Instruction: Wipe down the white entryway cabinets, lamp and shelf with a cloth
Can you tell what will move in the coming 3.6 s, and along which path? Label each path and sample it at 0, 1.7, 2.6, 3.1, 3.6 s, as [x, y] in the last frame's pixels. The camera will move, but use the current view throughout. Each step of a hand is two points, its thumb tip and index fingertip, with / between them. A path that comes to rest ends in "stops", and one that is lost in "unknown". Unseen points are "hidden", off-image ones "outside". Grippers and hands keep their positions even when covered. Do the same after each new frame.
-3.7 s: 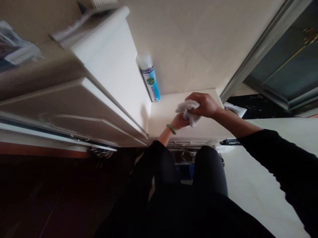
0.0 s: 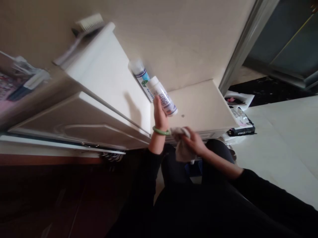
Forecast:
grey cleaning cloth: [183, 145] [179, 114] [178, 113] [177, 107] [241, 106]
small white spray bottle: [162, 97] [150, 98] stops
left hand: [153, 96]/[161, 93] [153, 105]/[145, 98] [158, 108]/[157, 105] [156, 110]/[157, 104] [160, 110]/[163, 110]
right hand: [181, 133]/[179, 130] [178, 119]/[176, 112] [179, 120]/[174, 115] [157, 105]/[155, 102] [234, 87]/[226, 86]

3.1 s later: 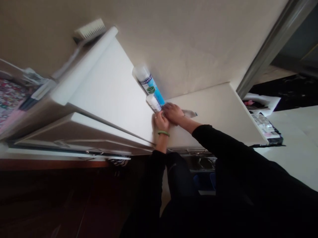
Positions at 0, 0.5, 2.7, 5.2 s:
grey cleaning cloth: [186, 114] [267, 116] [234, 92] hidden
left hand: [162, 117]/[163, 110] [166, 117]/[169, 116] [167, 116]/[168, 112] [229, 125]/[233, 116]
right hand: [163, 112]/[161, 108] [259, 93]/[247, 91] [229, 97]/[232, 90] unknown

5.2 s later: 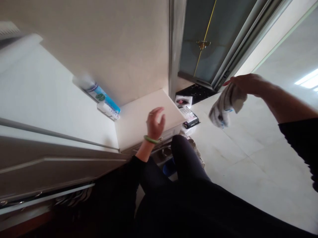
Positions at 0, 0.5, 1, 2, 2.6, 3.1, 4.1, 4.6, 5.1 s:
grey cleaning cloth: hidden [204, 106] [178, 96] [156, 112] [152, 112] [167, 106] [140, 106] [165, 98] [188, 106]
left hand: [163, 115]/[164, 109] [189, 110]/[190, 109] [139, 69]/[143, 76] [125, 123]/[123, 121] [124, 131]/[128, 128] [160, 110]/[162, 103] [138, 132]/[126, 125] stops

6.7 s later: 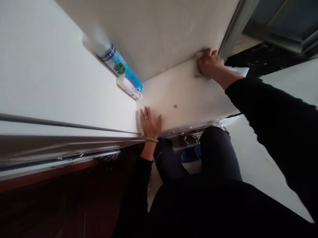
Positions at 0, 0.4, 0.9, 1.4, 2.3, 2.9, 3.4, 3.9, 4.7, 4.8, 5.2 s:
grey cleaning cloth: hidden [215, 76] [161, 113] [220, 101] [154, 107] [180, 117] [166, 114] [213, 86] [157, 111] [166, 114] [178, 91]
left hand: [160, 114]/[149, 106] [155, 116]/[143, 106] [147, 127]/[139, 110] [147, 126]/[138, 113] [143, 155]/[133, 134] [152, 125]/[145, 109] [148, 123]/[139, 109] [147, 120]/[138, 108] [145, 125]/[134, 111] [144, 124]/[134, 111] [151, 121]/[141, 109]

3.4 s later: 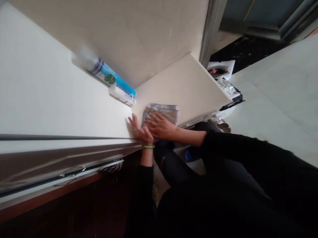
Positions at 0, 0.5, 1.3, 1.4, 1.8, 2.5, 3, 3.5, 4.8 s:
grey cleaning cloth: [162, 116] [201, 83] [153, 114] [162, 116] [170, 93] [170, 72] [207, 90] [201, 76] [192, 85]
left hand: [144, 127]/[134, 115] [143, 124]/[133, 115] [142, 129]/[129, 118] [141, 129]/[129, 118] [147, 124]/[137, 115] [144, 122]/[134, 115] [157, 119]/[149, 109] [190, 118]/[179, 101] [193, 118]/[181, 100]
right hand: [151, 135]/[145, 129] [203, 92]/[201, 81] [142, 132]/[137, 128] [155, 134]/[148, 131] [157, 108]/[152, 105] [154, 82]/[152, 78] [208, 97]/[203, 88] [203, 84]/[196, 76] [199, 78]/[187, 81]

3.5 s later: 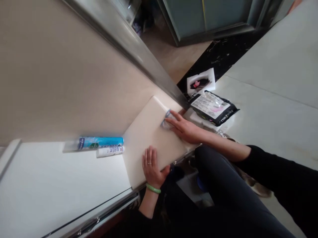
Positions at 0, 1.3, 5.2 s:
grey cleaning cloth: [167, 120] [173, 115] hidden
right hand: [170, 128]/[164, 119] [174, 111]/[169, 110] unknown

